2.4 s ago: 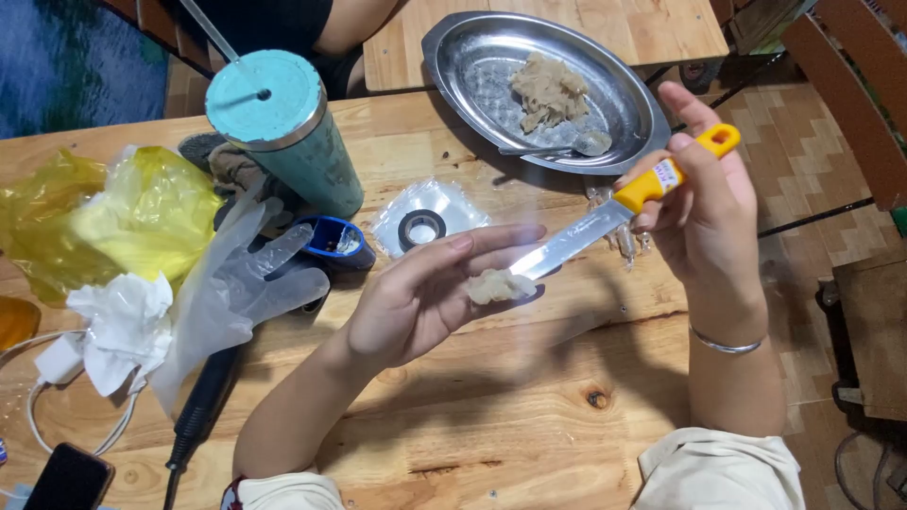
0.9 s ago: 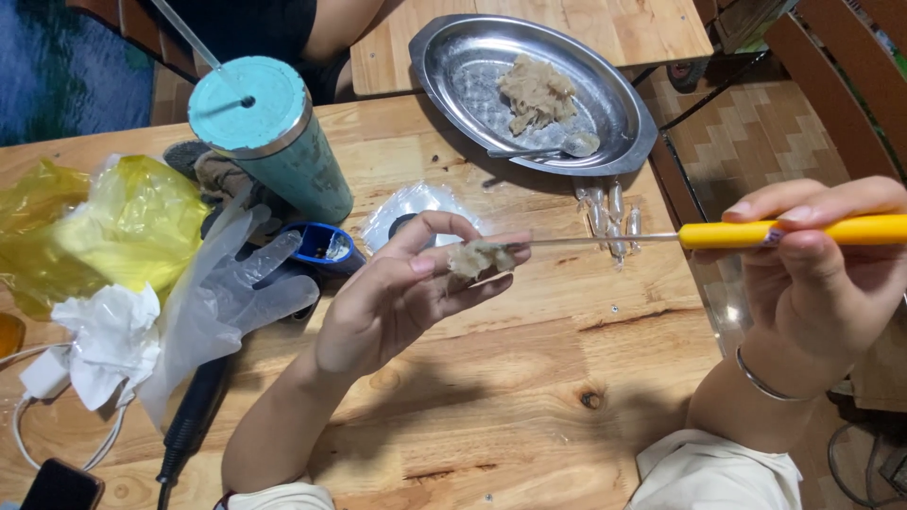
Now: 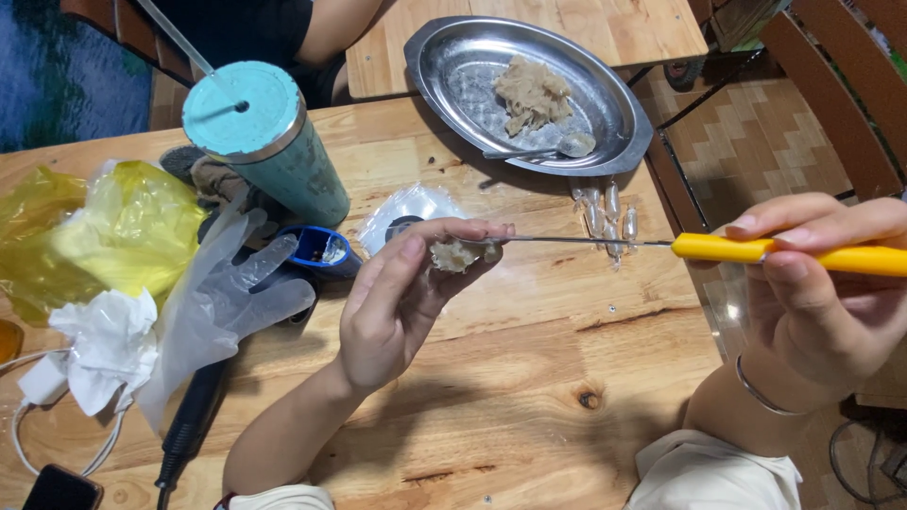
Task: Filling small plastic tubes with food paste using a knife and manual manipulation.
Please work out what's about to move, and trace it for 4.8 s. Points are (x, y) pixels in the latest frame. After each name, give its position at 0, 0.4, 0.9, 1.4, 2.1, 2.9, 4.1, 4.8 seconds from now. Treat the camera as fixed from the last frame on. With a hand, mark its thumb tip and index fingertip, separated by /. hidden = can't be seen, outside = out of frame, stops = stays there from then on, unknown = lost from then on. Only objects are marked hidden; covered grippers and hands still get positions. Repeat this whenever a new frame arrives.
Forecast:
yellow-handled knife: (677, 245) (678, 280) (658, 267) (680, 273) (583, 149) (548, 172) stops
clear plastic wrapper with paste: (461, 255) (463, 239) (457, 257) (467, 265) (481, 237) (512, 276) (553, 276) (573, 300)
left hand: (416, 242)/(482, 231) (420, 223)/(471, 210) (428, 227)/(476, 223) (440, 232)/(487, 233) (439, 220)/(489, 199) (470, 251)/(515, 249) (536, 317)/(559, 259) (536, 354)/(556, 267)
right hand: (782, 252)/(790, 239) (766, 327)/(764, 318) (733, 300)/(734, 279) (757, 306)/(762, 287) (579, 167)/(575, 144) (568, 258)/(555, 249) (610, 276)/(594, 252) (626, 292)/(608, 295)

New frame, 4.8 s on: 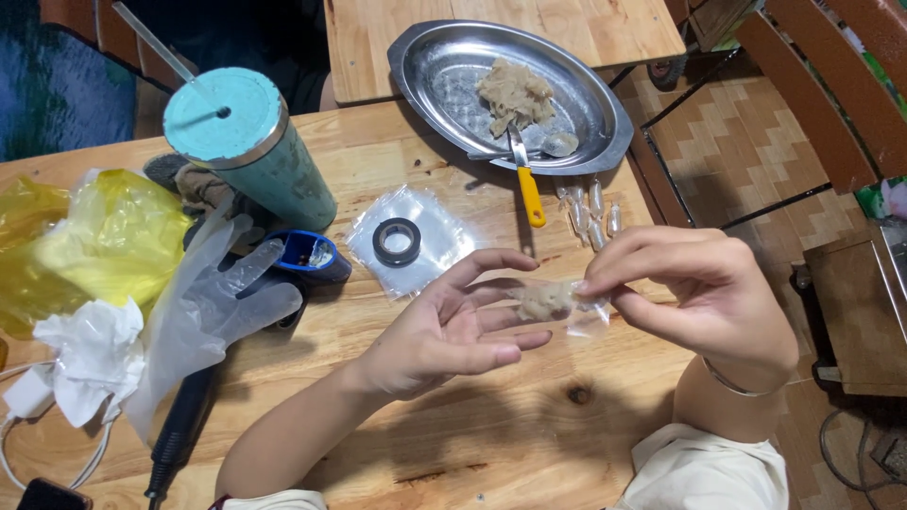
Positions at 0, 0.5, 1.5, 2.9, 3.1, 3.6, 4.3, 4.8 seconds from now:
clear plastic wrapper with paste: (550, 300) (544, 320) (519, 310) (514, 333) (511, 317) (522, 340) (529, 340) (520, 329)
left hand: (514, 354)/(534, 268) (533, 344)/(533, 296) (521, 345)/(503, 265) (506, 341)/(497, 258) (511, 336)/(489, 255) (508, 351)/(499, 288) (508, 359)/(513, 350) (505, 345)/(513, 334)
right hand: (601, 291)/(583, 294) (611, 323)/(581, 337) (543, 339)/(558, 326) (547, 325)/(548, 324) (538, 330)/(549, 323) (542, 352)/(555, 352) (550, 351)/(559, 358) (533, 355)/(538, 330)

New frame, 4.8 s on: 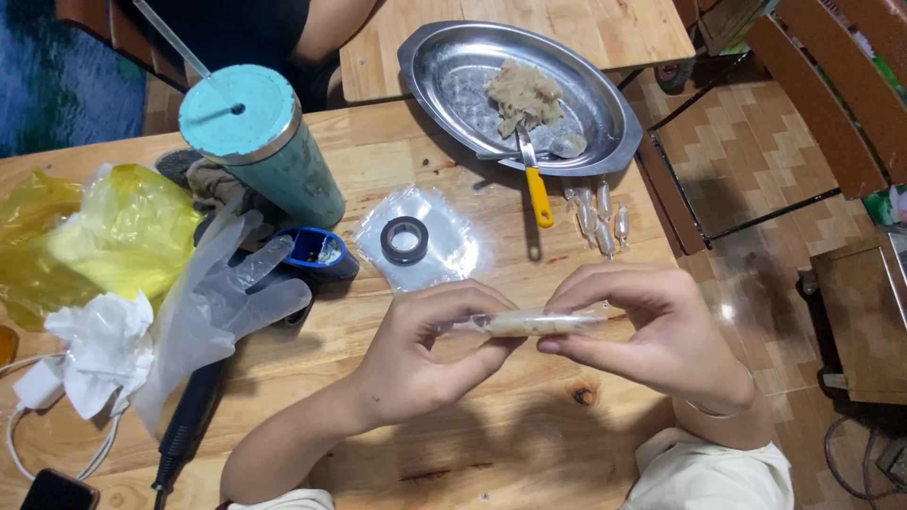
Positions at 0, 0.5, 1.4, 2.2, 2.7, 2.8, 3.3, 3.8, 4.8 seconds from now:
clear plastic wrapper with paste: (530, 324) (535, 334) (536, 347) (535, 338) (529, 325) (529, 326) (524, 324) (519, 335) (512, 318)
left hand: (515, 340)/(523, 330) (507, 347)/(515, 324) (510, 356)/(509, 353) (508, 352)/(518, 340) (490, 339)/(492, 327) (493, 340)/(492, 327) (487, 337)/(492, 324) (487, 341)/(490, 344) (506, 335)/(503, 284)
right hand: (543, 351)/(548, 326) (557, 343)/(544, 294) (563, 355)/(557, 350) (552, 343)/(527, 320) (536, 334)/(529, 319) (538, 335)/(533, 317) (533, 332)/(522, 325) (551, 369)/(540, 305) (539, 339)/(542, 304)

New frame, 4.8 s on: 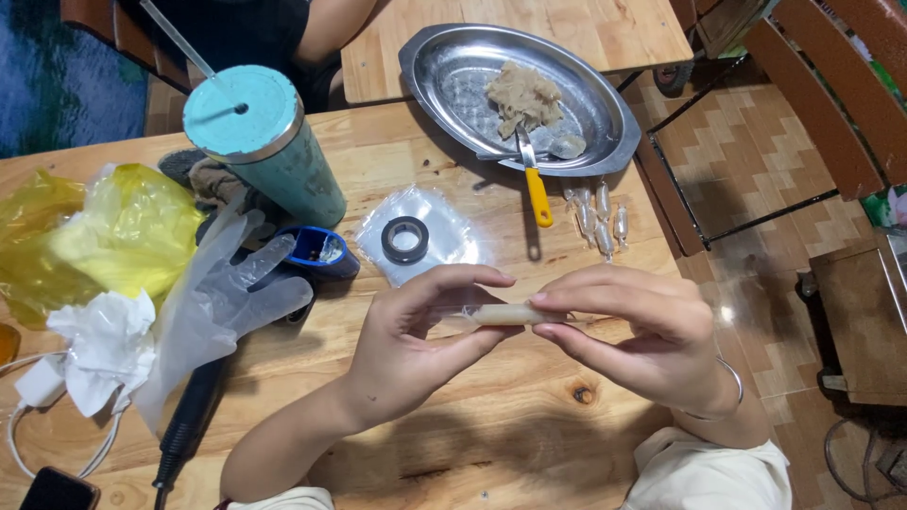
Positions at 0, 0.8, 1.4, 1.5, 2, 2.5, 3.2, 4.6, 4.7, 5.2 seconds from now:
clear plastic wrapper with paste: (510, 315) (508, 320) (525, 339) (528, 341) (536, 349) (532, 341) (528, 349) (516, 334) (519, 334) (508, 347)
left hand: (505, 332)/(502, 281) (511, 348)/(508, 280) (512, 359)/(516, 318) (509, 357)/(514, 322) (505, 367)/(511, 338) (507, 354)/(508, 321) (488, 355)/(499, 327) (510, 360)/(510, 327) (509, 360)/(510, 331) (508, 379)/(476, 312)
right hand: (537, 335)/(540, 300) (570, 340)/(544, 317) (541, 365)/(552, 311) (560, 358)/(559, 300) (568, 354)/(562, 346) (545, 366)/(544, 317) (563, 348)/(565, 346) (556, 357)/(538, 328) (564, 359)/(540, 334) (542, 357)/(545, 331)

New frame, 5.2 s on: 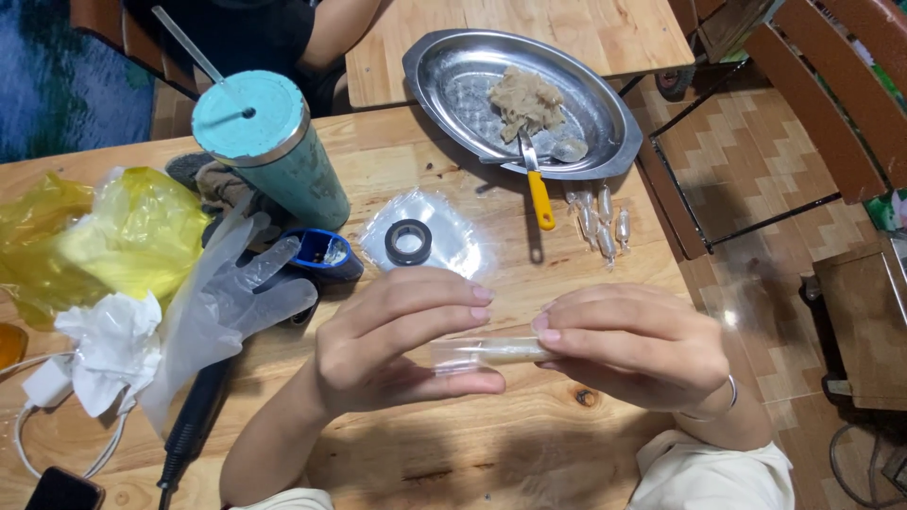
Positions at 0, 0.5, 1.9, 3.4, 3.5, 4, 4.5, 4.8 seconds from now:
left hand: (510, 382)/(479, 315) (495, 383)/(481, 337) (472, 369)/(477, 372) (458, 356)/(465, 363) (456, 348)/(470, 359) (459, 353)/(470, 363) (457, 349)/(465, 367) (465, 375)/(461, 360)
right hand: (544, 360)/(548, 334) (562, 366)/(556, 341) (538, 367)/(554, 331) (535, 387)/(541, 333) (538, 396)/(545, 334) (543, 381)/(538, 322) (540, 377)/(542, 336) (533, 371)/(542, 331)

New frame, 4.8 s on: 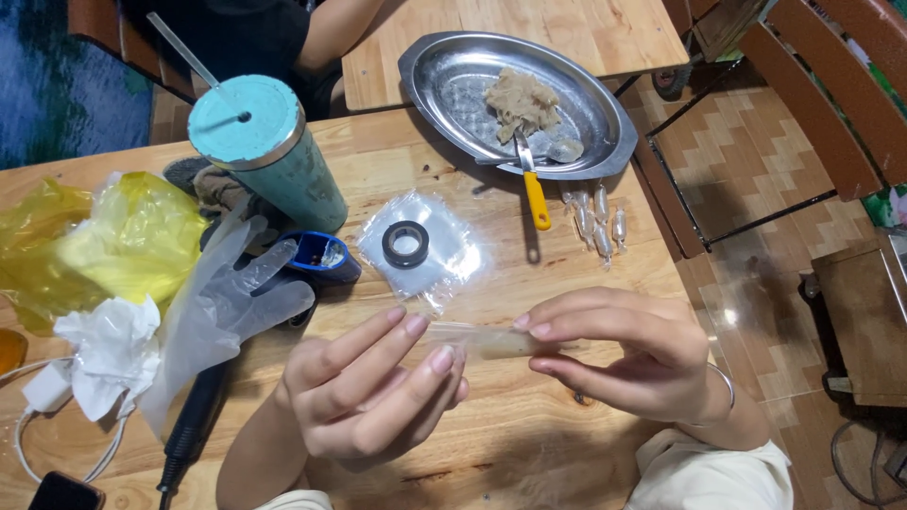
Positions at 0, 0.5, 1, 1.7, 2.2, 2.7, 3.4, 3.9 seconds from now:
clear plastic wrapper with paste: (499, 341) (468, 344) (438, 353) (455, 337) (444, 326) (443, 324) (482, 306) (493, 243)
left hand: (462, 375)/(458, 360) (467, 417)/(443, 374) (401, 398)/(444, 345) (418, 370)/(436, 330) (412, 335)/(421, 312) (408, 330)/(422, 306) (456, 297)/(476, 289) (495, 274)/(497, 229)
right hand: (530, 370)/(538, 330) (492, 349)/(479, 335) (448, 358)/(430, 352) (457, 366)/(450, 325) (502, 366)/(512, 323) (479, 377)/(496, 367) (497, 336)/(505, 320) (523, 227)/(520, 228)

